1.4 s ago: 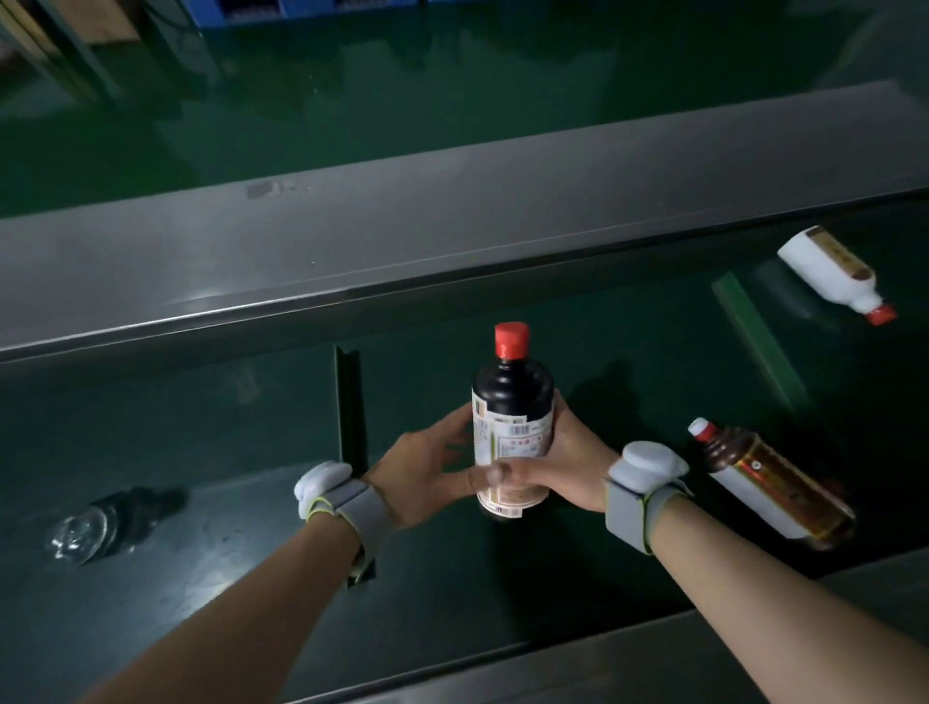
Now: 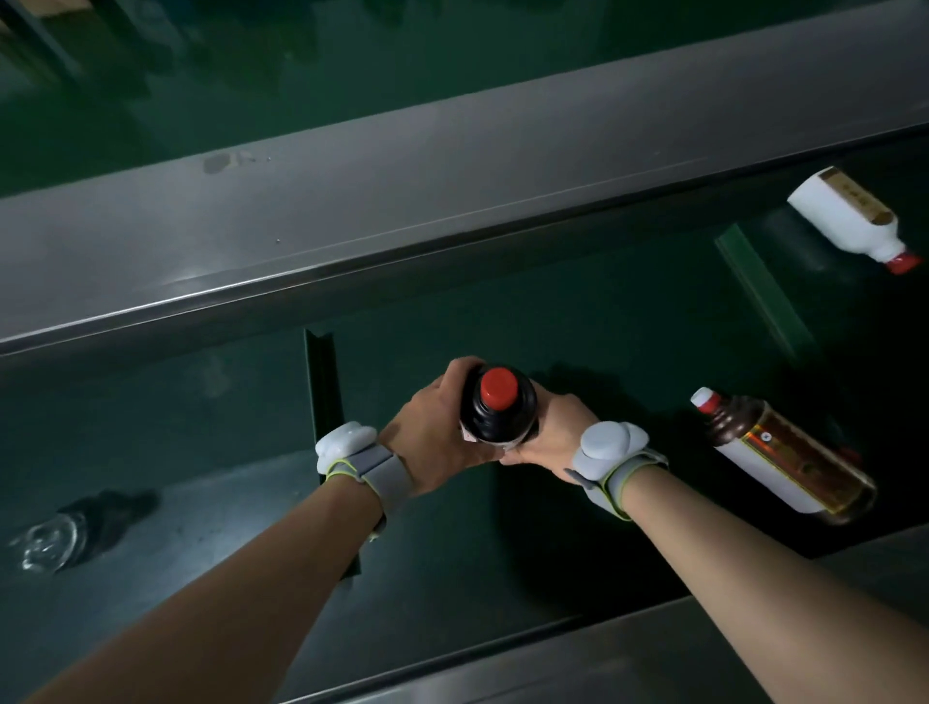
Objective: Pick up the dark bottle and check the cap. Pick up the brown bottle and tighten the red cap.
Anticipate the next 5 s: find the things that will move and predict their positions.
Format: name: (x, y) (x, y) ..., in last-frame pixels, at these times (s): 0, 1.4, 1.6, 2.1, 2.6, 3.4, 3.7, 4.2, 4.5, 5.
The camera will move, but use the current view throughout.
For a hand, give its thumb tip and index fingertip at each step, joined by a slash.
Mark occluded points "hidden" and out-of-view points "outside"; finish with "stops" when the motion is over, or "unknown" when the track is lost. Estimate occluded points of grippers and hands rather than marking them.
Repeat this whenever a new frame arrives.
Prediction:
brown bottle with gold and white label: (788, 459) (788, 459) (788, 459) (788, 459) (763, 439) (824, 425) (855, 408) (754, 444) (725, 460) (762, 466)
left hand: (506, 452)/(490, 365) (470, 517)/(452, 460) (507, 571)/(484, 482) (624, 548)/(587, 465) (761, 457)/(710, 428) (852, 449)/(797, 419) (916, 456)/(824, 375) (808, 452)/(723, 397) (787, 471)/(688, 415) (806, 485)/(741, 424)
right hand: (495, 456)/(498, 388) (553, 470)/(550, 422) (621, 517)/(627, 457) (713, 508)/(727, 434) (785, 495)/(782, 407) (833, 478)/(800, 412) (847, 484)/(817, 391) (905, 380)/(885, 382) (895, 422)/(874, 425) (869, 490)/(839, 445)

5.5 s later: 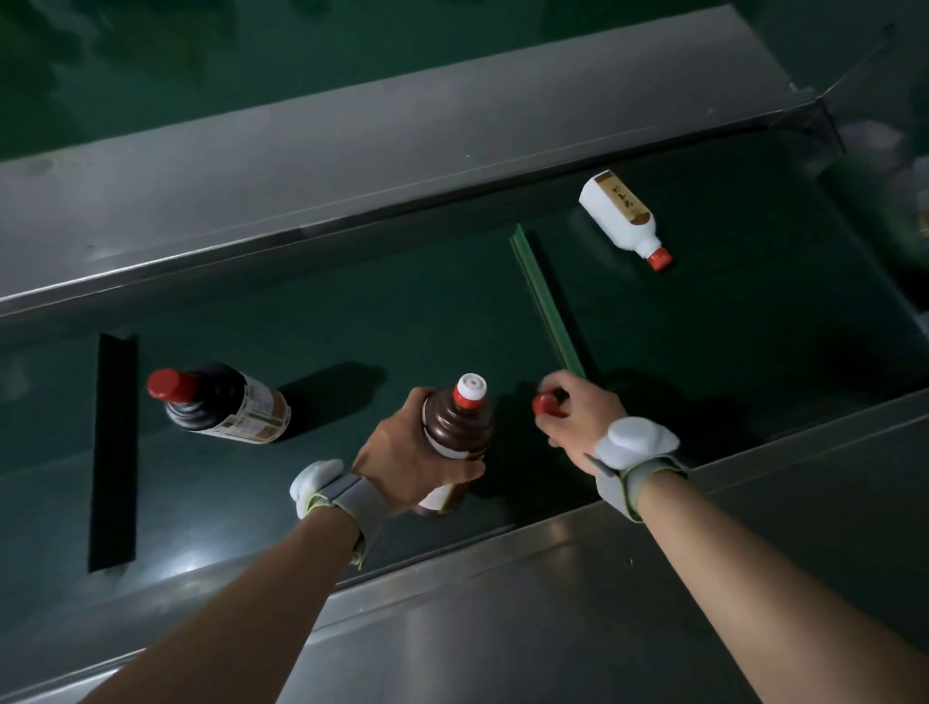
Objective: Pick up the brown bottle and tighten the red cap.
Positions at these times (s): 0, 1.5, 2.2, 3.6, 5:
brown bottle with gold and white label: (454, 440) hidden hidden hidden (458, 342)
red screw cap: (546, 405) hidden hidden hidden (451, 319)

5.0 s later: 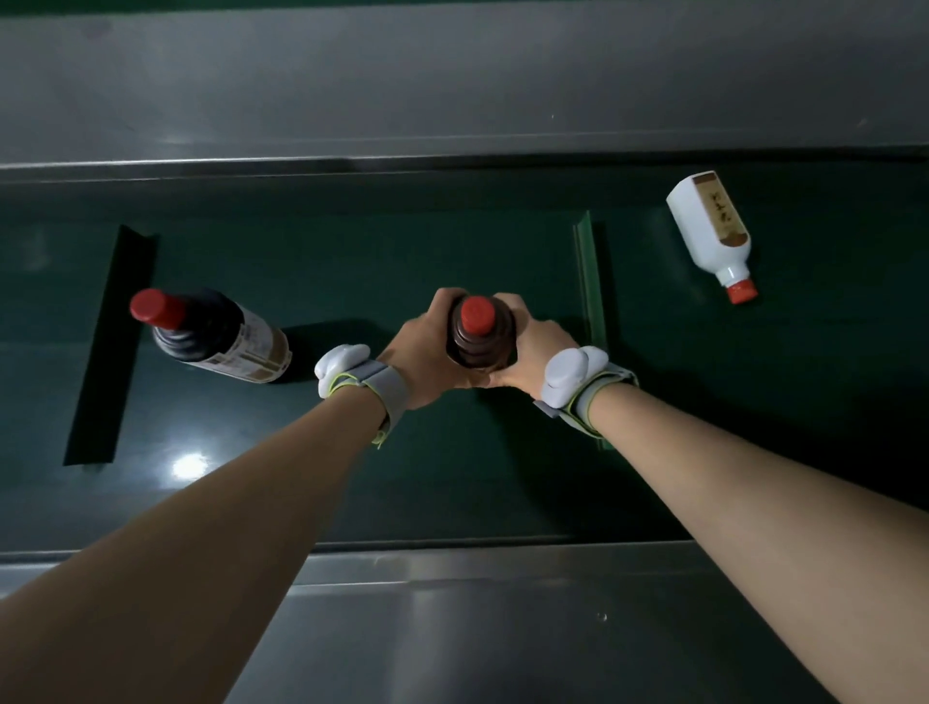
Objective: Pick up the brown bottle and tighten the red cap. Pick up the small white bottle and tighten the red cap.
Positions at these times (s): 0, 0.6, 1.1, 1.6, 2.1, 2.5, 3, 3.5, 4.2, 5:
small white bottle with red cap: (711, 232) (711, 232) (711, 232) (711, 232) (705, 227) (780, 233) (844, 333) (842, 319) (857, 297) (840, 281)
left hand: (490, 380)/(467, 299) (461, 422)/(448, 408) (656, 460)/(645, 416) (741, 323)/(744, 276) (751, 305)/(731, 289) (819, 265)/(794, 267) (917, 302)/(881, 288) (850, 359)/(838, 290) (864, 343)/(854, 276) (858, 322)/(821, 285)
right hand: (471, 379)/(488, 300) (542, 391)/(536, 344) (752, 474)/(766, 399) (814, 437)/(820, 378) (785, 413)/(767, 363) (797, 376)/(797, 330) (827, 355)/(838, 303) (881, 345)/(864, 279) (909, 316)/(875, 257) (870, 300)/(872, 246)

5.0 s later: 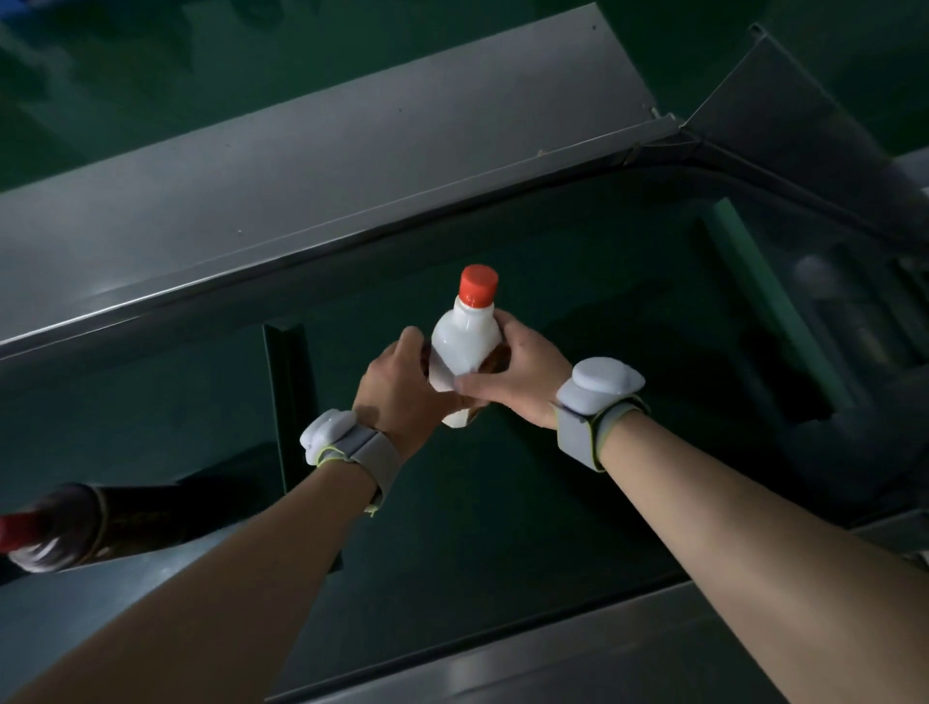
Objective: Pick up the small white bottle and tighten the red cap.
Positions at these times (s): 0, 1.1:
left hand: (482, 396)/(429, 369) (471, 396)/(443, 348)

